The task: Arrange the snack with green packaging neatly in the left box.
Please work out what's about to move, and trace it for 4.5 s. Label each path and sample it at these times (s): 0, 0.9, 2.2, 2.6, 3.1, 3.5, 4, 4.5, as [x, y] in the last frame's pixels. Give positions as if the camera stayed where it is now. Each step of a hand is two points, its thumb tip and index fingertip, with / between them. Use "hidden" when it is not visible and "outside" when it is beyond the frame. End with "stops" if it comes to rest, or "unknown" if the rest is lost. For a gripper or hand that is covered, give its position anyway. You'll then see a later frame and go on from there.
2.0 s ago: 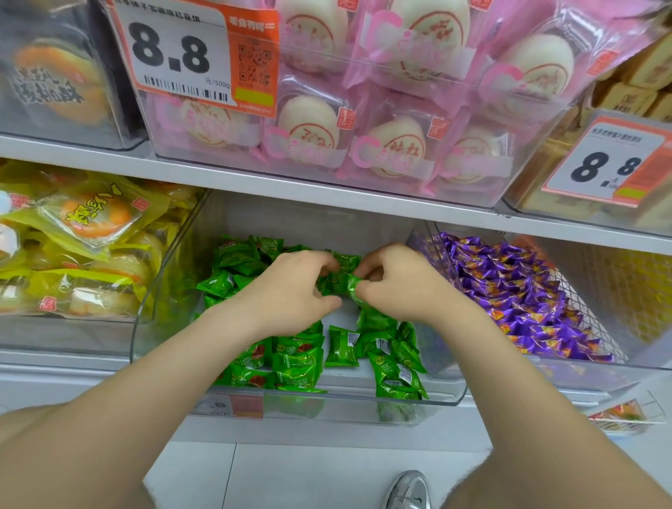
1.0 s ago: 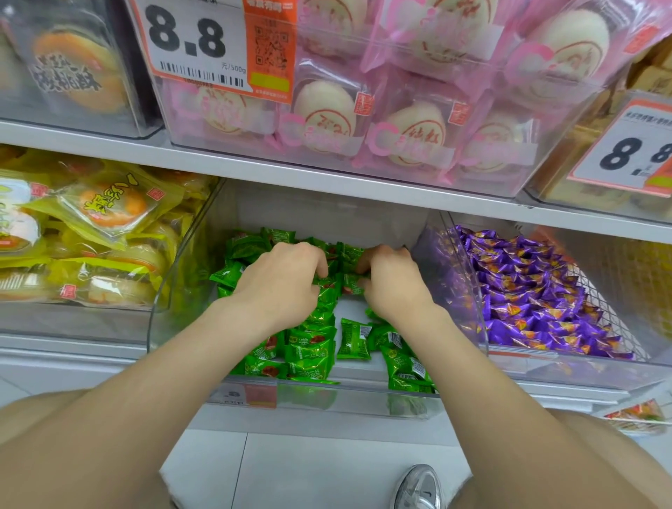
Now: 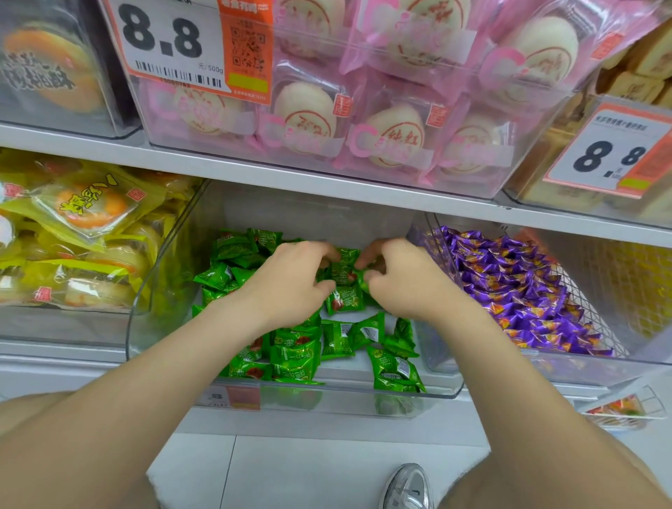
green snack packet: [364, 281] [385, 274] [344, 287] [345, 287] [346, 293] [347, 302] [347, 302] hidden
green snack packet: [368, 332] [368, 332] [368, 332] [368, 332] [368, 332] [361, 335] [349, 287] [346, 295]
left hand: [334, 281]/[339, 257] [344, 298]/[331, 282] [335, 289]/[329, 268] [336, 292]/[336, 270] [333, 287]/[336, 270] [333, 294]/[335, 287] [354, 293]/[348, 291] [325, 277]/[319, 273]
right hand: [376, 275]/[362, 271] [392, 282]/[398, 264] [353, 299]/[354, 274] [346, 299]/[352, 278] [347, 306]/[357, 272] [360, 351]/[356, 320] [351, 276]/[358, 282] [353, 295]/[353, 281]

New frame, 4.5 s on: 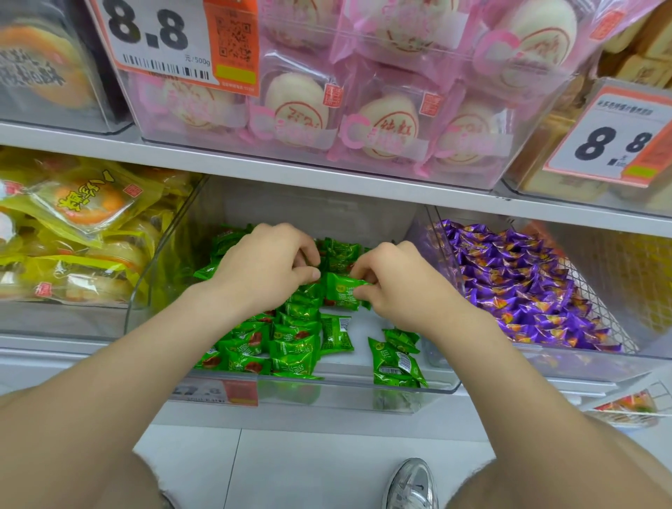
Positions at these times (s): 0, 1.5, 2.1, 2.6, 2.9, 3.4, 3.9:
green snack packet: [336, 334] [343, 330] [348, 307] [337, 313] [344, 316] stops
green snack packet: [393, 361] [393, 361] [393, 361] [393, 361] [393, 361] [393, 361] [382, 342]
left hand: [323, 272]/[318, 268] [314, 302]/[339, 290] [324, 292]/[336, 265] [323, 297]/[333, 285] [327, 300]/[335, 291] [334, 299]/[336, 306] [352, 320]/[359, 295]
right hand: [353, 289]/[352, 276] [349, 322]/[358, 323] [360, 313]/[362, 294] [352, 316]/[351, 300] [370, 312]/[360, 287] [404, 323]/[375, 305] [394, 316]/[369, 305]

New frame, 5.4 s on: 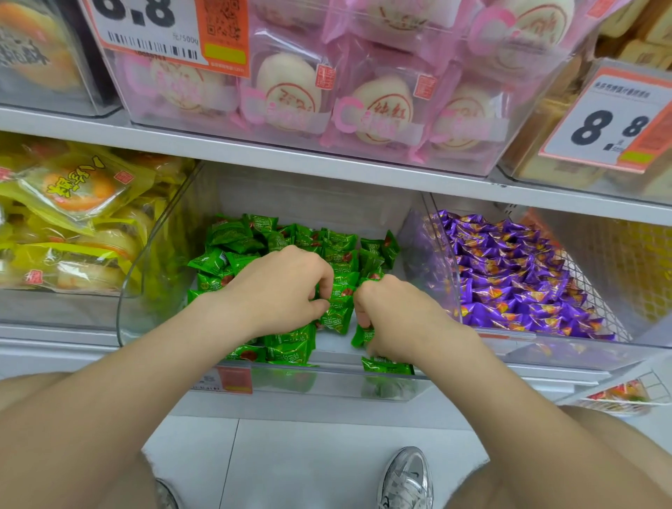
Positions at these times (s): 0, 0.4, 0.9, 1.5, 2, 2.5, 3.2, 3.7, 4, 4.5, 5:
green snack packet: [363, 336] [351, 289] [345, 318] [348, 315] [332, 335] [335, 338] [335, 338] hidden hidden hidden hidden
green snack packet: hidden hidden hidden hidden hidden [362, 345] [346, 299] [345, 346] [329, 348] [331, 353] [331, 353]
green snack packet: [387, 367] [387, 367] [387, 367] [387, 367] [387, 367] [387, 367] [387, 367] [387, 367] [387, 367] [376, 364] [362, 304]
left hand: [328, 297]/[326, 295] [348, 306]/[349, 280] [319, 328]/[322, 292] [329, 317]/[334, 293] [320, 317]/[321, 311] [333, 324]/[337, 315] [352, 292]/[345, 301] [314, 309]/[309, 318] [318, 320]/[312, 322] [323, 314]/[318, 320] [352, 315]/[345, 297]
right hand: [376, 334]/[364, 314] [355, 283]/[351, 276] [349, 316]/[347, 303] [353, 311]/[364, 309] [337, 336]/[351, 321] [369, 336]/[351, 323] [353, 299]/[354, 299] [353, 343]/[358, 338] [346, 342]/[353, 340] [392, 341]/[377, 344] [359, 289]/[351, 280]

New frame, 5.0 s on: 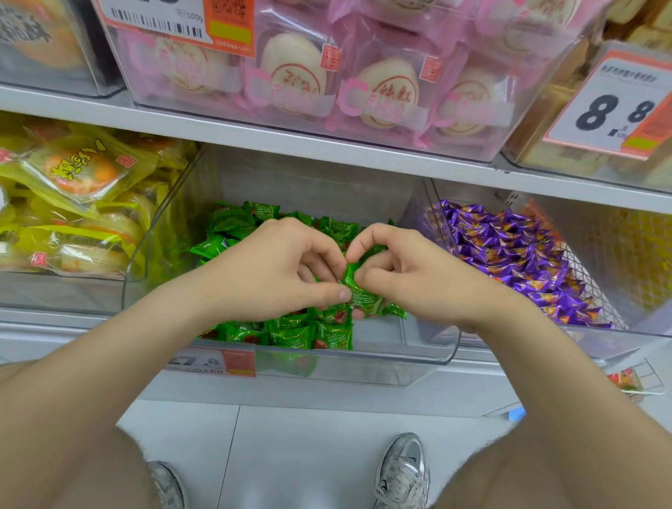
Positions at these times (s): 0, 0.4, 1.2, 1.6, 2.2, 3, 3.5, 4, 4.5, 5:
green snack packet: [364, 289] [346, 313] [329, 335] [333, 331] [333, 331] hidden hidden hidden hidden hidden
green snack packet: hidden hidden hidden [384, 305] [373, 304] [362, 327] [332, 343] [327, 342] [322, 340] [333, 336]
left hand: [354, 300]/[347, 282] [333, 319]/[319, 313] [325, 307]/[320, 312] [326, 284]/[321, 290] [327, 289]/[322, 294] [340, 321]/[328, 313] [326, 339]/[322, 324] [336, 332]/[321, 314] [295, 355]/[297, 309] [360, 284]/[363, 269]
right hand: [361, 275]/[354, 266] [346, 320]/[352, 301] [334, 352]/[354, 330] [386, 273]/[385, 251] [393, 287]/[377, 271] [364, 325]/[360, 310] [365, 347]/[349, 348] [347, 351]/[347, 343] [338, 351]/[328, 335] [431, 245]/[429, 261]

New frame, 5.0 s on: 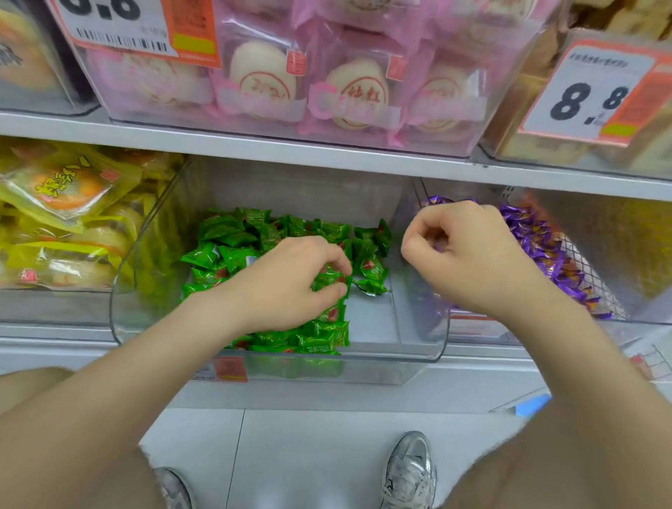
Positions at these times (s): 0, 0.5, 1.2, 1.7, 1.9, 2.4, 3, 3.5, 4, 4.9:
green snack packet: [370, 277] [375, 285] [370, 300] stops
green snack packet: hidden hidden [394, 236] [397, 237] [393, 241] [411, 243] [385, 228] [390, 233] [382, 235] [411, 235]
left hand: [348, 285]/[352, 269] [370, 264]/[375, 242] [369, 253]/[377, 235] [387, 250]/[386, 233] [386, 248]/[383, 236] [421, 273]/[407, 238] [373, 232]/[363, 219] [375, 233]/[372, 227] [368, 227]/[358, 218] [405, 246]/[399, 235]
right hand: [415, 243]/[413, 259] [446, 217]/[438, 224] [451, 219]/[441, 217] [445, 220]/[439, 210] [448, 220]/[438, 209] [406, 236]/[416, 240] [437, 218]/[419, 211] [450, 208]/[431, 206] [441, 209]/[423, 209] [409, 219]/[412, 242]

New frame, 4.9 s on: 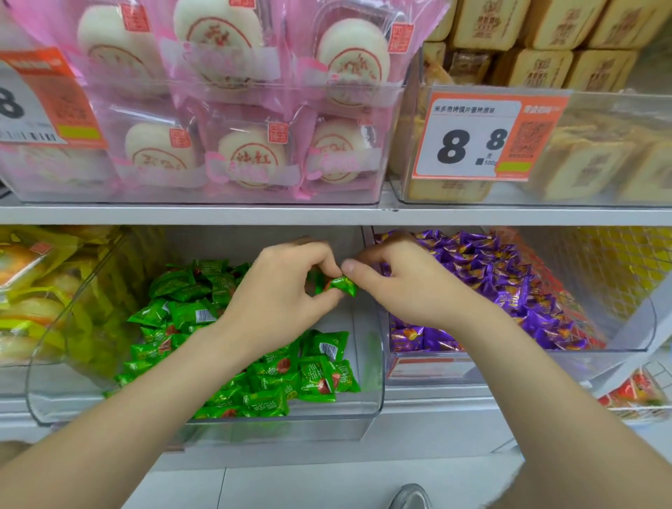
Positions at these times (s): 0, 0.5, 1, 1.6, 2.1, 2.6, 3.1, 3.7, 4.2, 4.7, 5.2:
green snack packet: [326, 345] [326, 345] [326, 345] [326, 345] [331, 345] [335, 302] [329, 288] [336, 291] [335, 295] [331, 299] hidden
green snack packet: [345, 377] [345, 377] [345, 377] [345, 377] [345, 377] [345, 377] [345, 377] [345, 377] [345, 377] [341, 376] [339, 289]
green snack packet: [334, 283] [347, 301] [341, 276] [339, 281] [336, 278] [336, 278] [336, 278] [336, 278] [336, 278] [336, 278] hidden
left hand: [342, 291]/[333, 280] [345, 296]/[339, 277] [336, 268]/[335, 260] [331, 274]/[330, 271] [330, 351]/[336, 328] [337, 293]/[340, 309] [320, 292]/[319, 281] [327, 287]/[328, 277] [326, 284]/[327, 271] [349, 394]/[350, 355] [334, 322]/[331, 284]
right hand: [344, 263]/[354, 284] [354, 289]/[345, 272] [398, 257]/[411, 267] [394, 247]/[385, 241] [385, 249]/[375, 241] [344, 315]/[327, 294] [387, 256]/[369, 251] [389, 258]/[374, 255] [384, 259]/[372, 258] [381, 268]/[369, 263] [336, 302]/[331, 276]

